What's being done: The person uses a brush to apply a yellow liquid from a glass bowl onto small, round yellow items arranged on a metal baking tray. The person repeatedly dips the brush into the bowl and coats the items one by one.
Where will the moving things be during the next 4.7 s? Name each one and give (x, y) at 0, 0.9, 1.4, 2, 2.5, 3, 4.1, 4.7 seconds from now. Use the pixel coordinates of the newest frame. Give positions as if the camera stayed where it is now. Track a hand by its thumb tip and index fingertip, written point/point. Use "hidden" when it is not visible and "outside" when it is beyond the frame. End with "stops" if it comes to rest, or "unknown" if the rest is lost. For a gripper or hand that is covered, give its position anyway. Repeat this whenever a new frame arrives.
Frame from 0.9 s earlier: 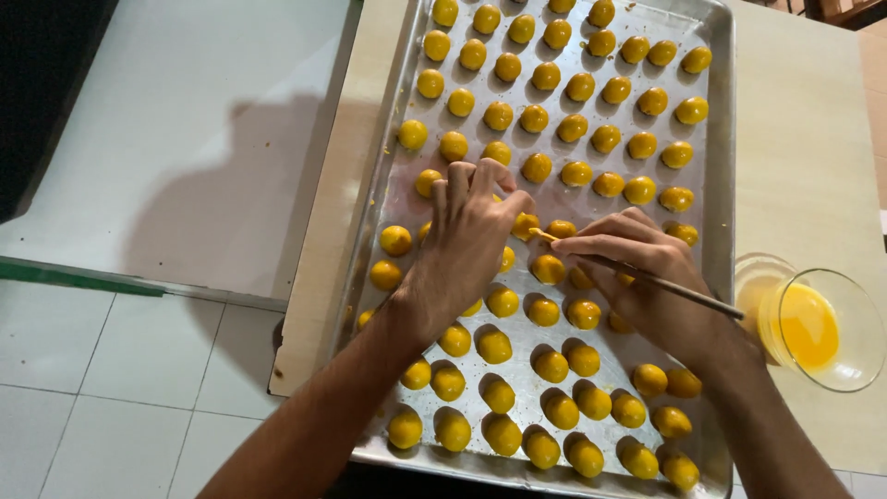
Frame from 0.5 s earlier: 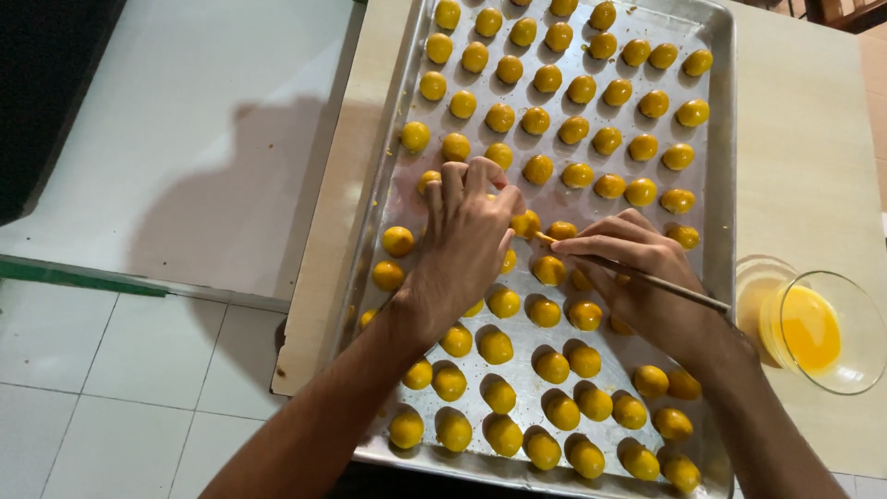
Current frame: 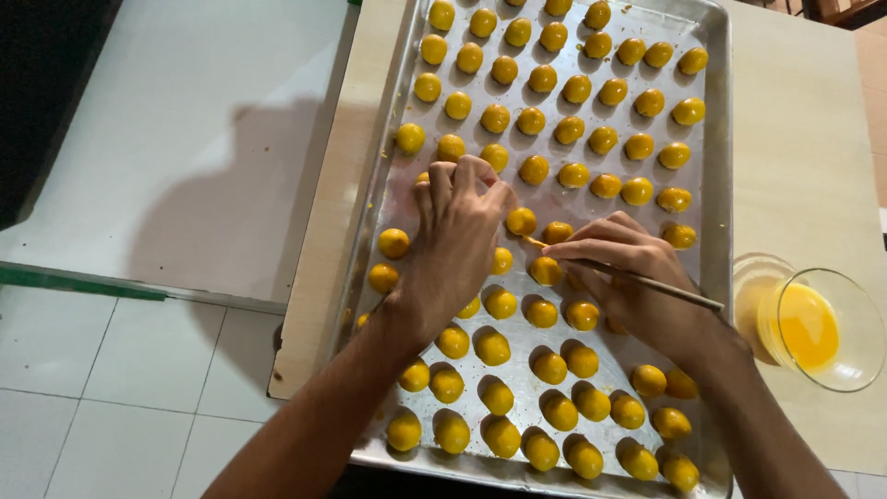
thin wooden-handled brush: (624, 273) (665, 308) outside outside outside outside outside outside
left hand: (473, 215)/(500, 214) (532, 236)/(531, 236) (743, 314)/(753, 318) (849, 373)/(865, 362) (821, 372)/(826, 352) (812, 366)/(818, 341) (793, 361)/(816, 352) (803, 361)/(815, 352)
right hand: (559, 269)/(541, 251) (584, 275)/(584, 263) (811, 355)/(826, 355) outside (861, 369)/(869, 371) outside outside outside

